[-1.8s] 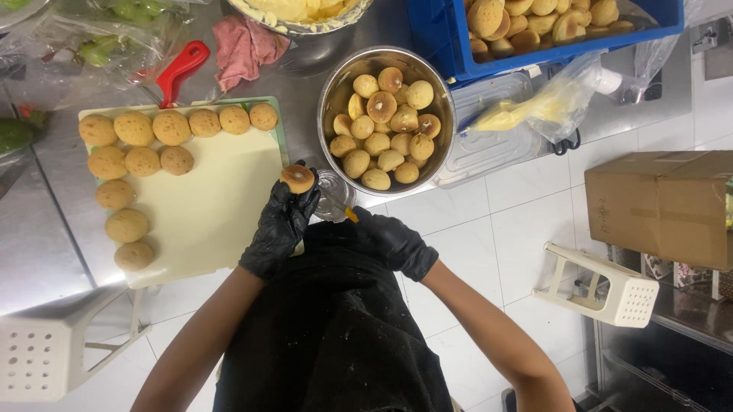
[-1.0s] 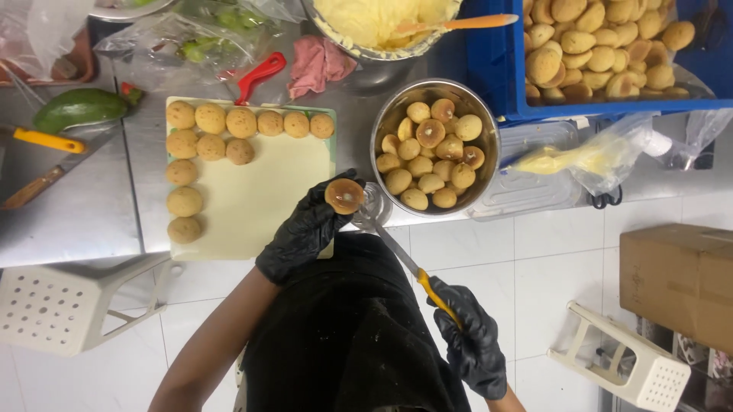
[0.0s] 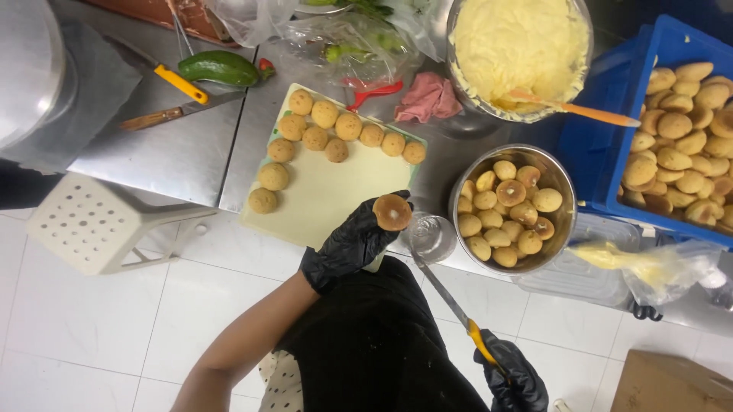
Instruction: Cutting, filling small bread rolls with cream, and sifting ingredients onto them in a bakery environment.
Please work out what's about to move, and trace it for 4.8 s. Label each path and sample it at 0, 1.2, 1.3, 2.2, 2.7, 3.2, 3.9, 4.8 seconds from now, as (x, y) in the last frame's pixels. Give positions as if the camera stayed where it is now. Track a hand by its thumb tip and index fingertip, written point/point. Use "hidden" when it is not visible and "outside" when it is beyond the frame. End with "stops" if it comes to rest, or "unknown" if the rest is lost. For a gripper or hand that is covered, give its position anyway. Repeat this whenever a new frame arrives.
small round bread roll: (392, 212) (361, 153) stops
small round bread roll: hidden hidden hidden (399, 209) (438, 114) (444, 104) (428, 176) (417, 210)
yellow-handled metal spatula: (471, 326) (439, 310) (434, 308) (445, 276) (432, 274) (437, 283) (452, 277) (422, 257)
left hand: (374, 216)/(397, 199) (423, 184)/(438, 155) (460, 211)/(478, 195) (396, 210)/(413, 199) (437, 131)/(432, 102) (443, 102)/(442, 94) (411, 168)/(434, 169) (406, 209)/(418, 196)
right hand: (498, 360)/(493, 345) (458, 343)/(451, 320) (454, 340)/(450, 318) (448, 310)/(458, 280) (436, 312)/(446, 279) (439, 321)/(451, 291) (452, 311)/(466, 284) (426, 293)/(435, 261)

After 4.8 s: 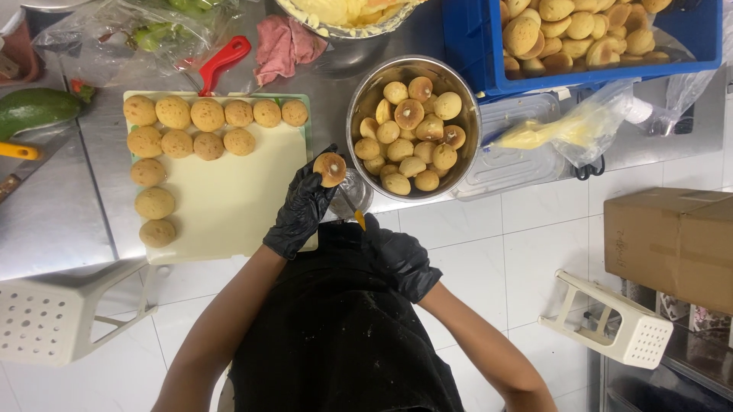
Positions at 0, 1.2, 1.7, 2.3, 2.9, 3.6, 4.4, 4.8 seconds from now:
small round bread roll: (330, 169) (333, 182) (294, 177) (298, 174) (258, 184) (261, 179) (255, 193) (212, 305)
yellow-handled metal spatula: (357, 213) (364, 208) (388, 212) (399, 172) (374, 133) (360, 135) (364, 130) (364, 130)
clear glass jar: (350, 196) (350, 196) (350, 196) (350, 196) (350, 196) (350, 196) (351, 201) (360, 269)
left hand: (315, 174)/(329, 153) (313, 185)/(334, 163) (271, 180)/(300, 159) (276, 181)/(298, 156) (237, 194)/(261, 167) (239, 188)/(263, 161) (231, 200)/(260, 171) (195, 314)/(221, 271)
right hand: (375, 246)/(371, 212) (383, 219)/(382, 215) (419, 234)/(414, 216) (409, 199)/(404, 186) (390, 167)/(387, 141) (369, 186)/(387, 151) (365, 225)/(367, 206) (367, 276)/(363, 270)

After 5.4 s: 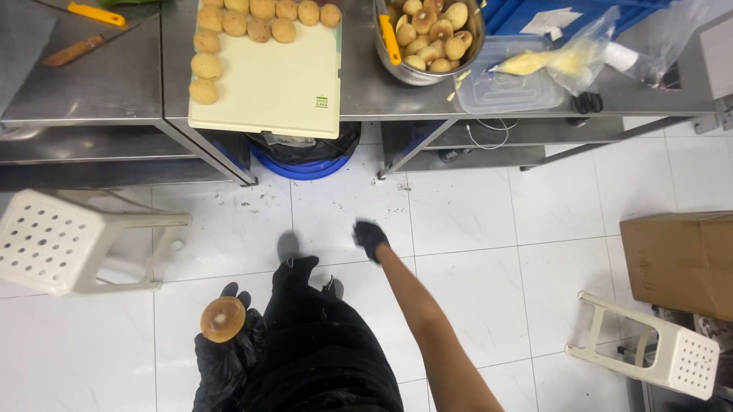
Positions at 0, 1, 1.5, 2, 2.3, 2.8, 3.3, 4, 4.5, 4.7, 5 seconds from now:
small round bread roll: (222, 319) (258, 351) (275, 374) (421, 386) (490, 373) (577, 316) (558, 297) (614, 257) (557, 195) (506, 173) (464, 144)
left hand: (208, 319)/(234, 285) (229, 361)/(278, 322) (251, 385)/(291, 350) (409, 390)/(433, 369) (478, 376)/(498, 358) (577, 317)/(580, 305) (570, 300)/(558, 290) (613, 253)/(616, 251) (559, 199)/(553, 185) (501, 174)/(503, 166) (467, 154)/(460, 145)
right hand: (356, 224)/(353, 220) (374, 363)/(359, 357) (405, 359)/(393, 346) outside/(437, 398) outside/(481, 395) (568, 353)/(570, 342) (568, 320)/(562, 316) (647, 299)/(617, 287) (525, 199)/(517, 191) (492, 142)/(489, 133) (489, 112)/(484, 103)

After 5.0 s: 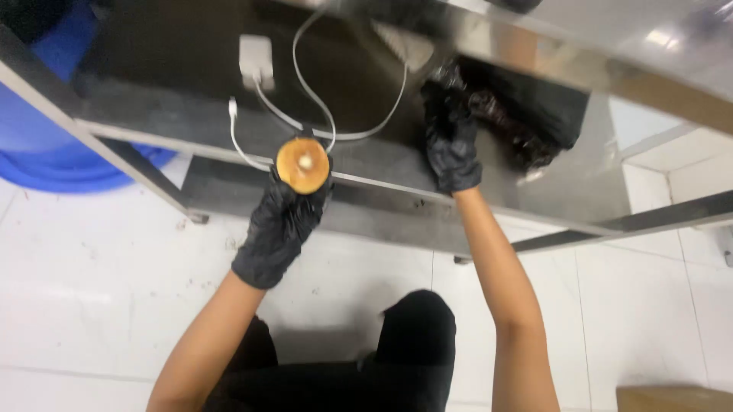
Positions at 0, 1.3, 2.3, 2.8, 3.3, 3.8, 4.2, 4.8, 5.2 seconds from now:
small round bread roll: (302, 165) (87, 189) (65, 32) hidden hidden hidden hidden hidden hidden
left hand: (285, 193)/(304, 163) (160, 158)/(135, 126) (151, 36)/(127, 12) (103, 119)/(73, 70) unknown
right hand: (434, 122)/(426, 97) (286, 35)/(268, 3) unknown

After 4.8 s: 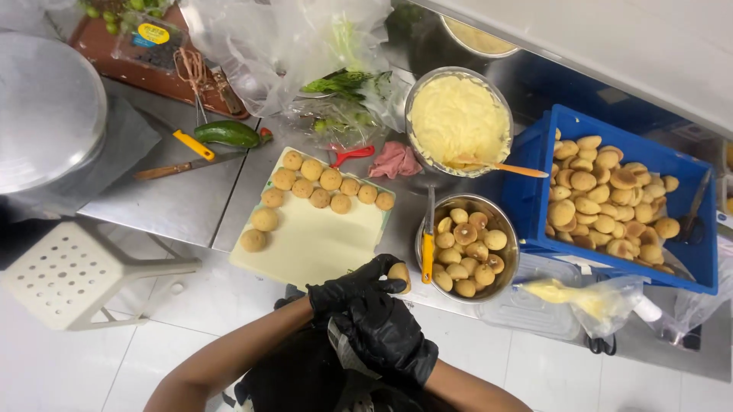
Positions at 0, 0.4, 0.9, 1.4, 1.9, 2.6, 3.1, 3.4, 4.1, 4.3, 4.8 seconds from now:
small round bread roll: (399, 277) (327, 276) (139, 187) (132, 164) (147, 142) (167, 101) (123, 78) stops
lidded jar with red and white label: (350, 342) (318, 345) (218, 274) (229, 227) (222, 226) (221, 221) (224, 217) (228, 217) (211, 251) (224, 307) (229, 322)
left hand: (399, 288)/(403, 272) (358, 289)/(366, 275) (219, 213)/(217, 191) (208, 199)/(188, 170) (210, 175)/(184, 148) (203, 117)/(173, 103) (203, 167)/(188, 133) (231, 246)/(224, 190) (210, 294)/(242, 232) (213, 294)/(242, 268) (244, 281)/(265, 270)
right hand: (344, 324)/(350, 307) (313, 323)/(315, 300) (223, 299)/(224, 236) (221, 245)/(232, 197) (220, 249)/(221, 195) (213, 244)/(224, 193) (213, 236)/(236, 192) (210, 235)/(234, 187) (189, 238)/(197, 204) (194, 261)/(194, 249) (226, 293)/(215, 265)

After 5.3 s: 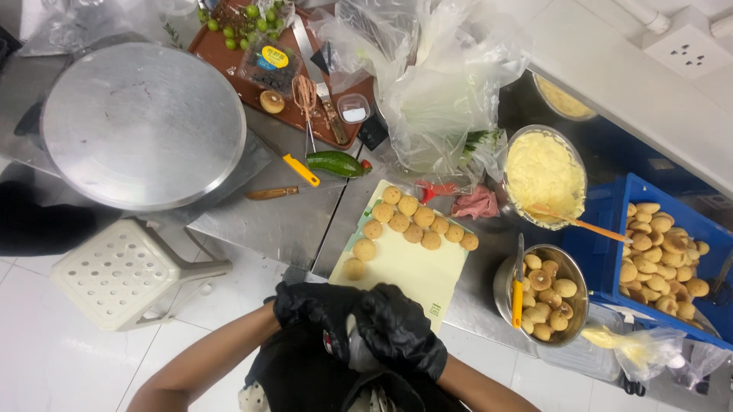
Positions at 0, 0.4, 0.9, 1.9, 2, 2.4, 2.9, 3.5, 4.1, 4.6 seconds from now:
lidded jar with red and white label: (356, 344) (359, 313) (367, 329) (356, 319) (359, 323) (359, 335) (357, 304) (369, 321) stops
left hand: (349, 302)/(365, 283) (349, 312)/(367, 287) (352, 311)/(369, 286) (348, 283)/(363, 256) (345, 281)/(361, 253) (336, 274)/(355, 242) (303, 292)/(320, 263) (314, 306)/(333, 274) (318, 304)/(339, 269) (316, 308)/(339, 269)
right hand: (361, 327)/(362, 298) (363, 309)/(360, 276) (375, 337)/(342, 309) (365, 333)/(353, 282) (366, 323)/(355, 288) (367, 326)/(355, 288) (364, 311)/(360, 272) (375, 296)/(375, 293) (383, 327)/(378, 289) (382, 323)/(380, 288)

